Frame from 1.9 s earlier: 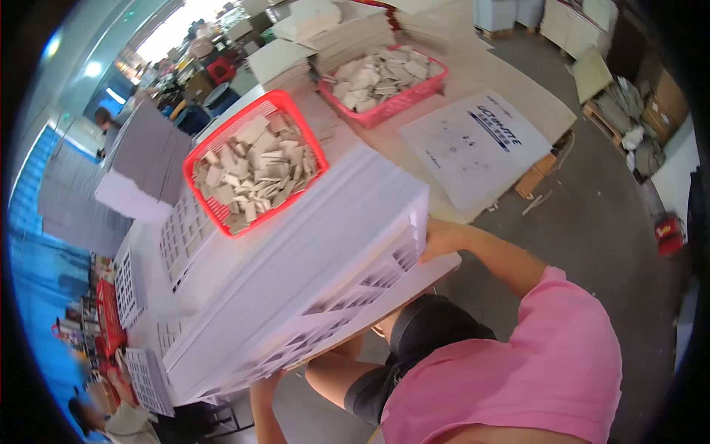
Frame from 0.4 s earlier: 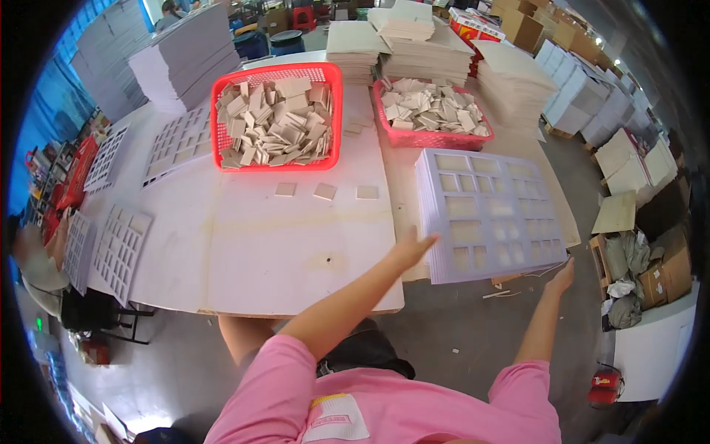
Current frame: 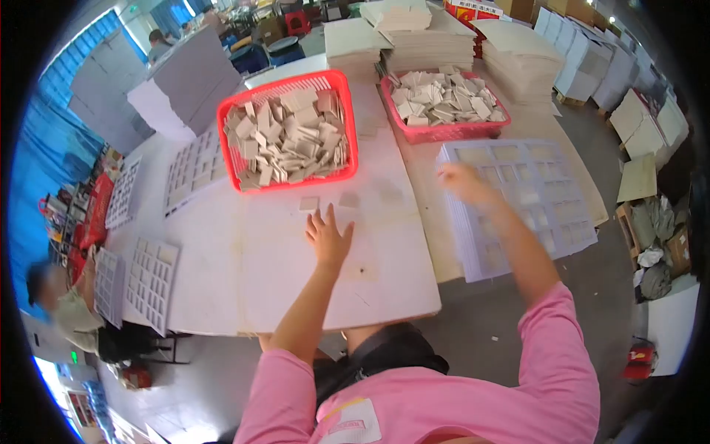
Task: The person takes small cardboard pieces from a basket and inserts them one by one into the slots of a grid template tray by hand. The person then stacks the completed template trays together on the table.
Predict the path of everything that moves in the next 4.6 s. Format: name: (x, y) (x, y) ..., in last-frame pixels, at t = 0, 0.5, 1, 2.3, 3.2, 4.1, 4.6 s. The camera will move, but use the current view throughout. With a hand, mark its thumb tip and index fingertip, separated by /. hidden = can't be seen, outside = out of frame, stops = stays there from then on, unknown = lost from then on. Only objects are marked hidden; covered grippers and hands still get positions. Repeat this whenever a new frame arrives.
lavender grid template tray: (151, 284) (151, 284) (151, 284) (158, 278) (235, 318) (283, 305) (297, 306)
small cardboard piece: hidden hidden hidden (372, 227) (372, 227) (353, 252) (349, 277)
left hand: (350, 226)/(328, 206) (377, 223)/(365, 199) (372, 219)/(354, 192) (165, 325)/(171, 331) (284, 385)/(282, 378) (299, 369)/(303, 362) (297, 373)/(305, 367)
right hand: (440, 183)/(437, 176) (371, 130)/(371, 116) (363, 171)/(364, 157) (246, 331)/(235, 303) (426, 221)/(427, 202) (361, 250)/(356, 242) (355, 267)/(352, 265)

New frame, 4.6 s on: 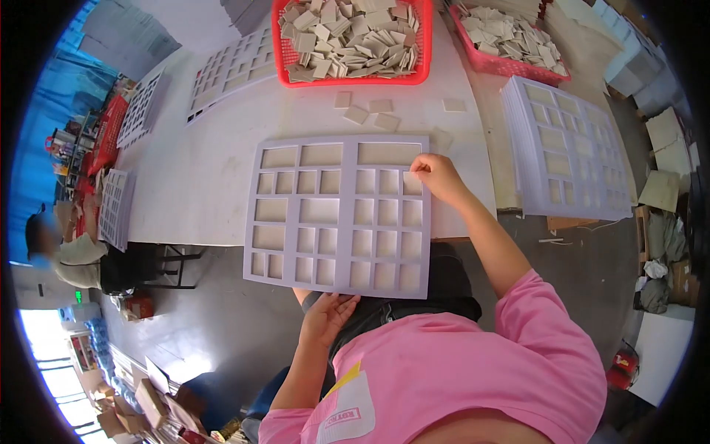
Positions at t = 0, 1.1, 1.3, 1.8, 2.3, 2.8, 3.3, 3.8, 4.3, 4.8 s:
small cardboard piece: (343, 100) (343, 100) (343, 100) (343, 100) (343, 100) (330, 101) (314, 112) stops
small cardboard piece: (356, 114) (356, 114) (356, 114) (356, 114) (356, 114) (352, 112) (364, 178) (370, 207) stops
small cardboard piece: (386, 122) (380, 118) (369, 118) (361, 174) (369, 178) stops
small cardboard piece: (454, 105) (454, 105) (454, 105) (454, 105) (454, 105) (452, 123) (394, 199) (393, 205) stops
small cardboard piece: (440, 139) (397, 164) (393, 172) stops
left hand: (334, 292)/(343, 284) (384, 118)/(375, 110) (366, 110)/(361, 106) (353, 164)/(354, 159) (368, 171)/(370, 165) (355, 114)/(347, 108) (352, 173)/(354, 169) (369, 198)/(370, 194) (369, 207)/(368, 190) (311, 120)/(303, 110)
right hand: (419, 172)/(416, 169) (411, 153)/(407, 147) (403, 162)/(399, 158) (415, 173)/(416, 170) (451, 113)/(451, 92) (451, 120)/(451, 114) (402, 194)/(399, 187) (399, 200)/(396, 193) (392, 130)/(392, 122) (383, 108)/(375, 96)

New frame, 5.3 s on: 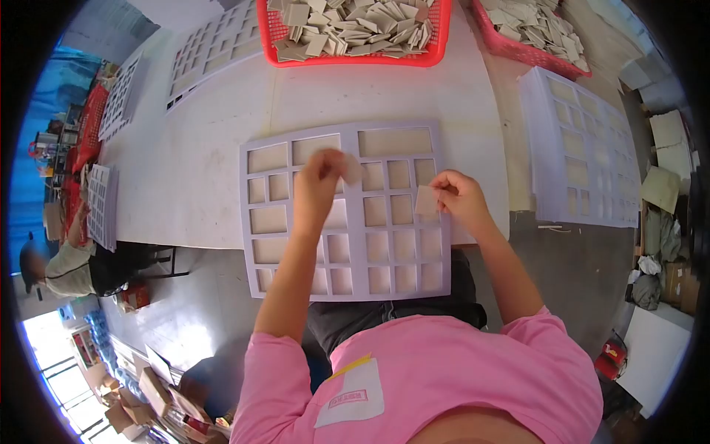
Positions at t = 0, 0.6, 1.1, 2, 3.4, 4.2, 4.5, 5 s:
small cardboard piece: (351, 169) (374, 247) stops
handful of cardboard pieces: hidden hidden hidden (396, 99) (365, 241) (357, 243) (336, 251) (316, 271)
small cardboard piece: hidden hidden hidden hidden hidden (384, 240) (409, 232) (404, 247)
left hand: (339, 166)/(340, 156) (369, 238)/(371, 231) (372, 246)/(373, 239) (382, 215)/(370, 189) (383, 246)/(364, 210) (375, 243)/(363, 218) (353, 253)/(340, 228) (326, 269)/(313, 252)
right hand: (436, 192)/(432, 188) (436, 202)/(436, 196) (431, 90)/(429, 77) (407, 97)/(409, 103) (395, 242)/(392, 234) (400, 242)/(404, 240) (422, 227)/(415, 217) (407, 240)/(403, 234)

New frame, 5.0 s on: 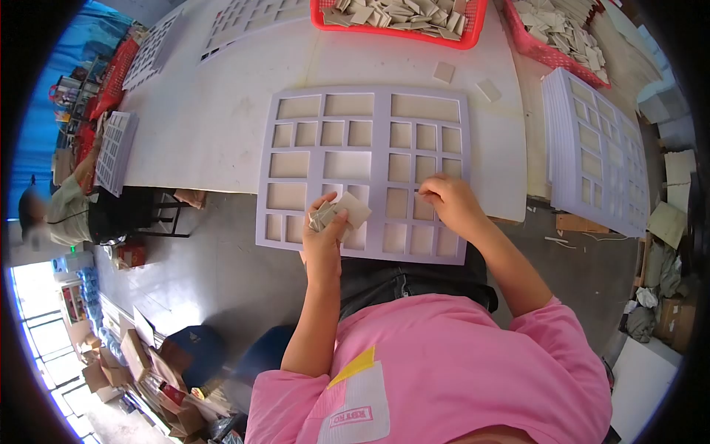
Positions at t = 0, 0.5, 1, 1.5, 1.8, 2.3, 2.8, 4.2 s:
handful of cardboard pieces: (333, 213) (396, 214) (366, 214) (383, 220) (377, 222) (382, 223) (383, 227) (382, 242)
small cardboard piece: hidden (434, 212) (451, 206) (450, 205) (450, 207) (448, 206) hidden (447, 206)
left hand: (344, 212)/(332, 194) (419, 221)/(412, 199) (385, 213)/(376, 192) (394, 218)/(391, 196) (388, 219)/(384, 199) (392, 220)/(389, 201) (397, 221)/(400, 209) (392, 237)/(402, 223)
right hand: (429, 197)/(425, 190) (437, 209)/(434, 198) (462, 200)/(457, 192) (452, 205)/(455, 194) (464, 205)/(466, 196) (454, 213)/(451, 201) (416, 231)/(416, 224) (400, 241)/(391, 226)

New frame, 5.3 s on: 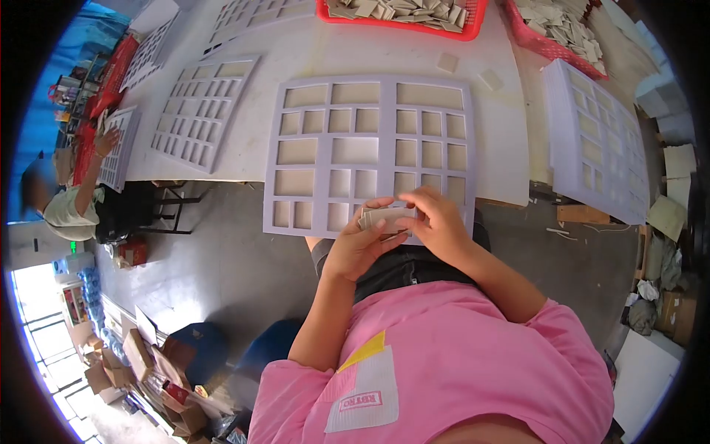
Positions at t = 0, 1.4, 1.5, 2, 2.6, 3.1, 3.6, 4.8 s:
lavender grid template tray: (203, 113) (203, 113) (203, 113) (203, 113) (203, 110) (202, 119) (280, 141) (314, 155)
handful of cardboard pieces: (384, 219) (328, 223) (317, 223) hidden hidden hidden hidden hidden
small cardboard piece: (490, 80) (490, 80) (490, 80) (490, 80) (490, 80) (480, 70) hidden hidden
small cardboard piece: (447, 62) (447, 62) (447, 62) (447, 62) (447, 62) (447, 62) (459, 62) (466, 67)
left hand: (383, 219)/(389, 200) (321, 212)/(326, 204) (303, 213)/(308, 207) (200, 176)/(207, 185) (210, 163)/(211, 175) (187, 186)/(187, 186) (311, 234)/(309, 221) (332, 263)/(345, 253)
right hand: (404, 217)/(407, 206) (461, 219)/(465, 215) (460, 219)/(465, 213) (470, 196)/(478, 192) (475, 144)/(480, 140) (479, 73)/(485, 61) (459, 68)/(464, 61) (467, 74)/(471, 69)

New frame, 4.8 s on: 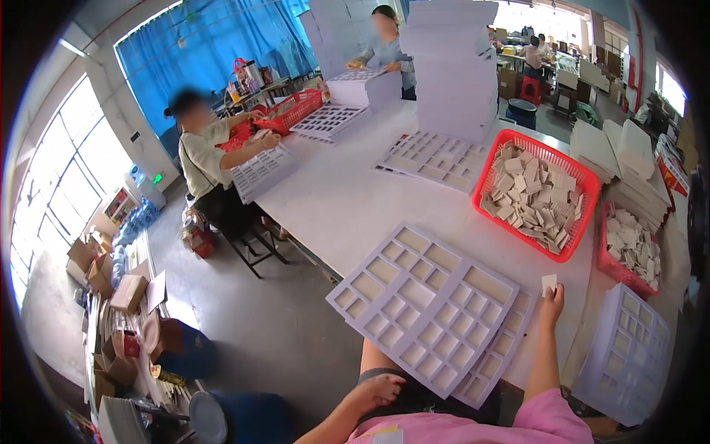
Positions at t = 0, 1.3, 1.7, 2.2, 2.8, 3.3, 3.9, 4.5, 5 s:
lavender grid template tray: (424, 305) (424, 305) (424, 305) (424, 305) (439, 307) (453, 320) (446, 317) stops
handful of cardboard pieces: hidden (378, 375) (380, 376) (333, 349) hidden hidden (452, 364) (417, 358) (423, 355)
small cardboard piece: (549, 284) (547, 284) (547, 284) (555, 295) (495, 350) (513, 365) (460, 360) (496, 301) (489, 303)
left hand: (389, 381)/(401, 380) (385, 370)/(395, 367) (385, 369)/(397, 365) (330, 336)/(333, 334) (355, 278)/(356, 270) (371, 290)/(371, 285) (451, 363)/(457, 365) (420, 359)/(420, 357) (429, 352)/(426, 351)
right hand: (548, 289)/(553, 285) (549, 288)/(553, 284) (548, 289)/(554, 286) (557, 300)/(559, 298) (493, 358)/(495, 352) (512, 371)/(512, 364) (461, 369)/(460, 366) (504, 297)/(502, 291) (491, 301)/(495, 300)

